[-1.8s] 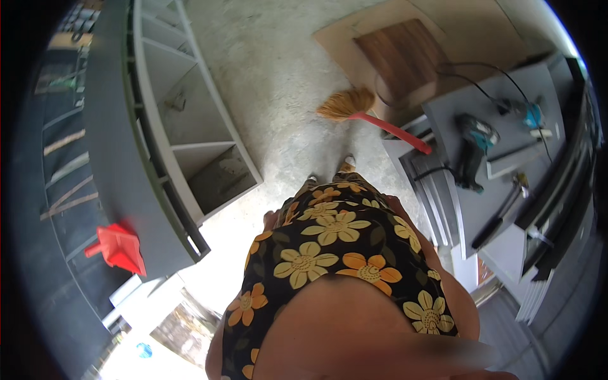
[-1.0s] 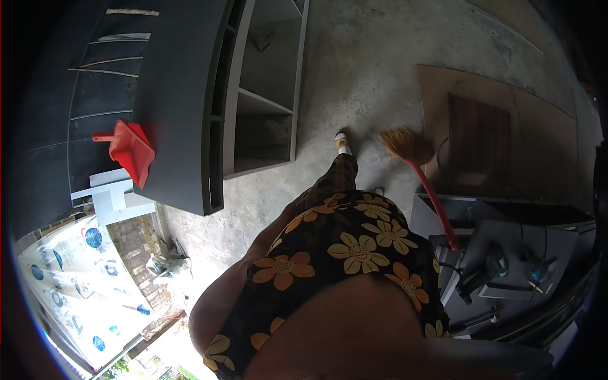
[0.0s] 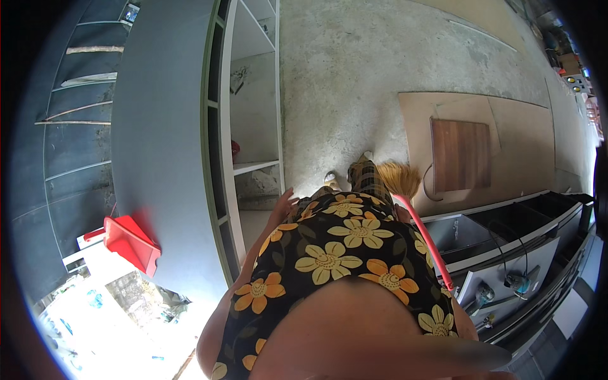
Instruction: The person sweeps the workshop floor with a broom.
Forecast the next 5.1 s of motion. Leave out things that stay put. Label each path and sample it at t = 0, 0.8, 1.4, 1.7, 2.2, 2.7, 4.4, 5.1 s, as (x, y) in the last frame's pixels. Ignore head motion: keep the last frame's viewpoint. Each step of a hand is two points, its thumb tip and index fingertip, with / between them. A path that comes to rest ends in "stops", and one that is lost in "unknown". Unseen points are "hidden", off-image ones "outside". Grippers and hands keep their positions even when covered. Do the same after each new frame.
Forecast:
straw broom with red handle: (411, 211) (411, 211) (411, 211) (411, 211) (411, 211) (411, 211) (389, 200) (417, 184)
left hand: (288, 190)/(293, 194) (344, 123)/(330, 131) (325, 80)/(324, 89) (308, 61)/(305, 68) (333, 30)/(329, 36) (348, 65)/(342, 68) (367, 59)/(362, 62) (340, 36)/(337, 39)
right hand: (395, 206)/(393, 212) (433, 154)/(429, 158) (432, 147)/(429, 153) (425, 106)/(421, 111) (423, 128)/(418, 131) (433, 253)/(427, 251) (420, 191)/(423, 191) (464, 141)/(465, 136)

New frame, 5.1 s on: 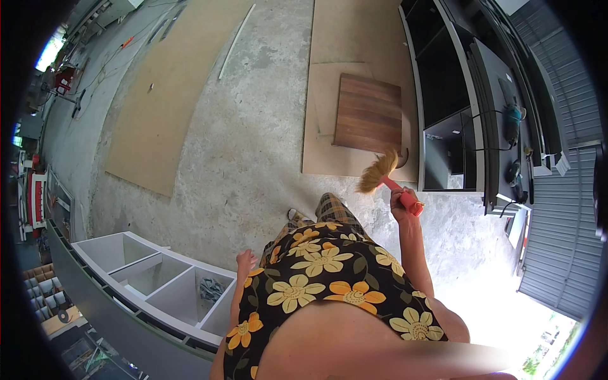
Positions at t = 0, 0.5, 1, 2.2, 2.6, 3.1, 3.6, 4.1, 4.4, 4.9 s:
straw broom with red handle: (390, 183) (335, 82) (310, 25) outside outside outside outside outside outside outside
left hand: (249, 249)/(250, 250) (248, 243)/(246, 242) (283, 96)/(286, 96) outside outside outside outside outside outside outside
right hand: (405, 188)/(399, 183) (387, 149)/(384, 149) (334, 93)/(334, 96) (274, 1)/(271, 5) outside outside outside outside outside outside

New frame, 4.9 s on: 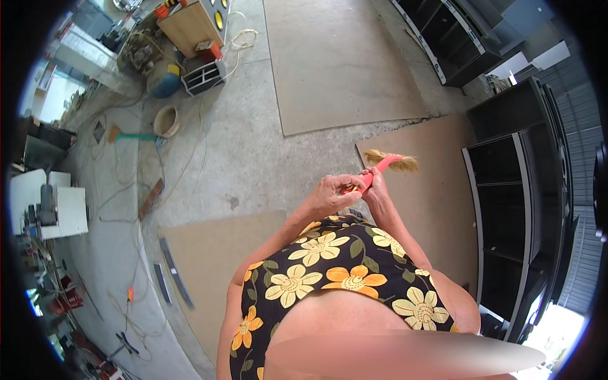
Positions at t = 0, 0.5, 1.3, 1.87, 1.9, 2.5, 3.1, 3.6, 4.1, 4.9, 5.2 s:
straw broom with red handle: (379, 167) (330, 58) outside outside outside outside outside outside outside outside outside
left hand: (356, 195)/(360, 192) (317, 57)/(321, 56) outside outside outside outside outside outside outside outside outside
right hand: (366, 167)/(368, 169) (328, 73)/(329, 76) (287, 9)/(287, 12) outside outside outside outside outside outside outside outside

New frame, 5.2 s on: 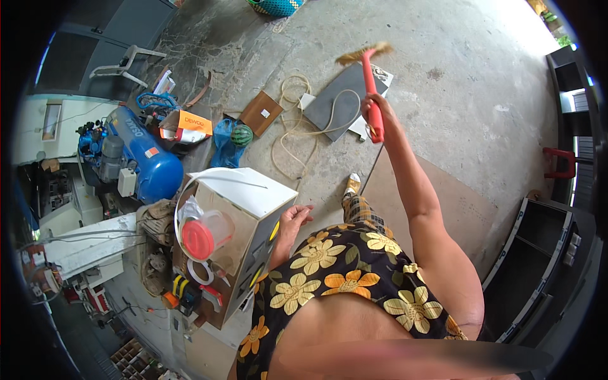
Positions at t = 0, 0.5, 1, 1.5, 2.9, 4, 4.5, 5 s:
straw broom with red handle: (370, 84) (385, 112) (391, 125) (401, 229) (452, 169) outside (453, 50) (448, 33)
left hand: (306, 211)/(308, 211) (310, 196)/(312, 196) (323, 177)/(326, 178) (304, 176)/(306, 178) (407, 92)/(406, 96) (394, 4)/(392, 3) (433, 53)/(433, 54) (431, 38)/(431, 35)
right hand: (369, 95)/(369, 98) (384, 129)/(384, 132) (386, 148)/(383, 150) (396, 226)/(396, 228) (446, 166)/(446, 169) (449, 77)/(449, 82) (453, 77)/(451, 84) (428, 34)/(413, 41)

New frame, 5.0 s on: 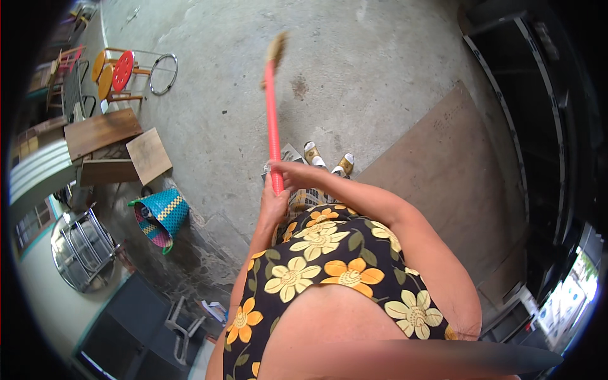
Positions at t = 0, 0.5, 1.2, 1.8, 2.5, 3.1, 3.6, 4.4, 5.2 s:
straw broom with red handle: (272, 112) (365, 144) (345, 61) (244, 16) outside outside outside (439, 128) (430, 59)
left hand: (289, 190)/(276, 167) (362, 190)/(361, 186) (335, 133)/(332, 112) (264, 41)/(265, 38) (277, 10)/(287, 3) outside outside (386, 41)/(383, 47) (439, 47)/(442, 54)
right hand: (272, 164)/(271, 173) (350, 166)/(348, 169) (323, 102)/(324, 105) (247, 38)/(248, 45) (291, 10)/(288, 14) outside outside (415, 127)/(415, 130) (417, 68)/(415, 71)

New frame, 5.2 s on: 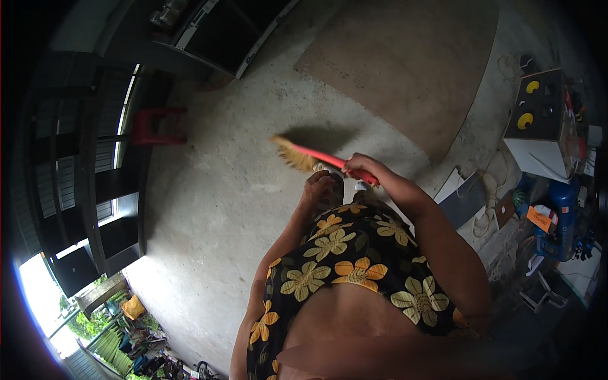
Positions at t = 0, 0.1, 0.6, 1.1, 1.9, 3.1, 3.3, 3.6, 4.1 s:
straw broom with red handle: (325, 158) (338, 125) (284, 110) (285, 100) (332, 81) (347, 0) (310, 4) (283, 23) outside
left hand: (328, 180)/(328, 168) (325, 170)/(327, 164) (295, 150)/(299, 146) (274, 143)/(275, 140) (295, 85)/(297, 85) (266, 48)/(269, 49) (270, 41)/(273, 42) (273, 23)/(275, 24) (291, 0)/(293, 2)
right hand: (343, 171)/(345, 172) (356, 143)/(359, 143) (318, 145)/(315, 131) (305, 109)/(308, 111) (362, 104)/(360, 102) (345, 19)/(347, 20) (325, 24)/(325, 24) (303, 24)/(303, 26) outside

